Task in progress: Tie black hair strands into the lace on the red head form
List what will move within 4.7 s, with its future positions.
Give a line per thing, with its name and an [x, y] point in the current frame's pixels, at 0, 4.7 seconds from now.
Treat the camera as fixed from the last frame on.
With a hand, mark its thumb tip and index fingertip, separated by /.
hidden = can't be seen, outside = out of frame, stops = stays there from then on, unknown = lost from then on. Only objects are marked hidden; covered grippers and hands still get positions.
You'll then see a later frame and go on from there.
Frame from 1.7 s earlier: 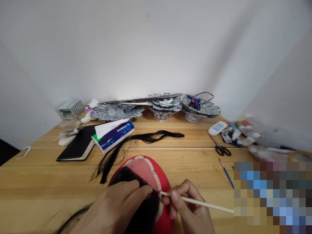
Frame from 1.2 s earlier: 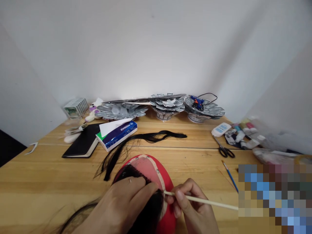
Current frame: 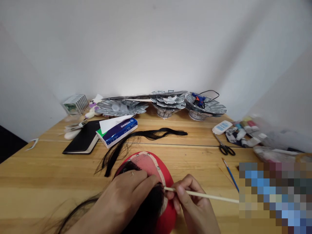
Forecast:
long wooden hook needle: [202, 195] [163, 181]
thin lock of black hair: [84, 205] [106, 137]
red head form with lace wig: [147, 191] [120, 198]
left hand: [144, 183]/[150, 202] [114, 132]/[128, 135]
right hand: [176, 182]/[178, 196] [137, 179]/[131, 170]

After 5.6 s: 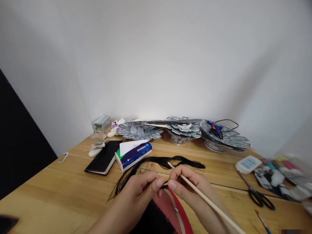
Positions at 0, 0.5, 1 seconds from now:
long wooden hook needle: [206, 198] [181, 205] [196, 204]
left hand: [165, 178]/[155, 197] [158, 173]/[165, 167] [166, 181]/[163, 200]
right hand: [167, 177]/[172, 187] [161, 188]/[155, 198] [169, 179]/[170, 193]

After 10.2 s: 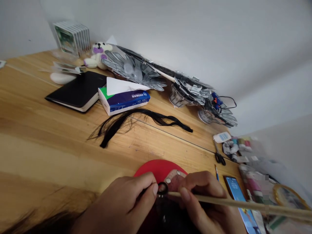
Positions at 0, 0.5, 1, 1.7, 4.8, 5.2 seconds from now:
long wooden hook needle: [239, 204] [245, 204] [248, 201] [250, 188] [248, 199] [252, 199]
thin lock of black hair: [161, 188] [160, 189] [160, 189] [159, 191] [153, 196] [146, 175]
left hand: [151, 182]/[149, 204] [155, 186]/[155, 203] [149, 187]/[147, 208] [154, 188]/[154, 210] [148, 187]/[156, 200] [151, 175]/[149, 195]
right hand: [179, 185]/[180, 196] [179, 184]/[181, 197] [180, 184]/[180, 196] [184, 179]/[178, 185] [190, 189]/[187, 209] [189, 185]/[189, 209]

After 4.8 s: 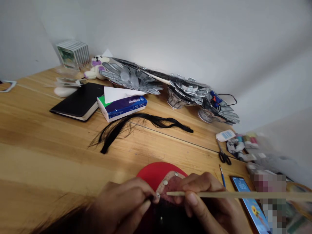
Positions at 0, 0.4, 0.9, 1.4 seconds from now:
long wooden hook needle: [239, 195] [242, 195] [244, 202] [242, 187]
thin lock of black hair: [150, 198] [142, 177] [141, 181] [142, 183]
left hand: [145, 190]/[153, 202] [146, 177]/[146, 197] [144, 180]/[152, 199] [144, 182]/[147, 203]
right hand: [184, 188]/[182, 208] [181, 184]/[184, 208] [177, 188]/[176, 209] [180, 185]/[177, 204]

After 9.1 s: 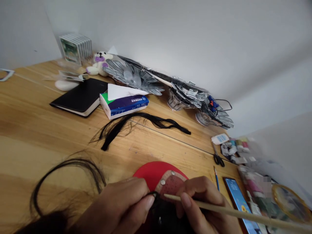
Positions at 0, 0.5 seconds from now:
long wooden hook needle: [236, 214] [248, 213]
left hand: [144, 189]/[143, 217] [152, 190]/[151, 212]

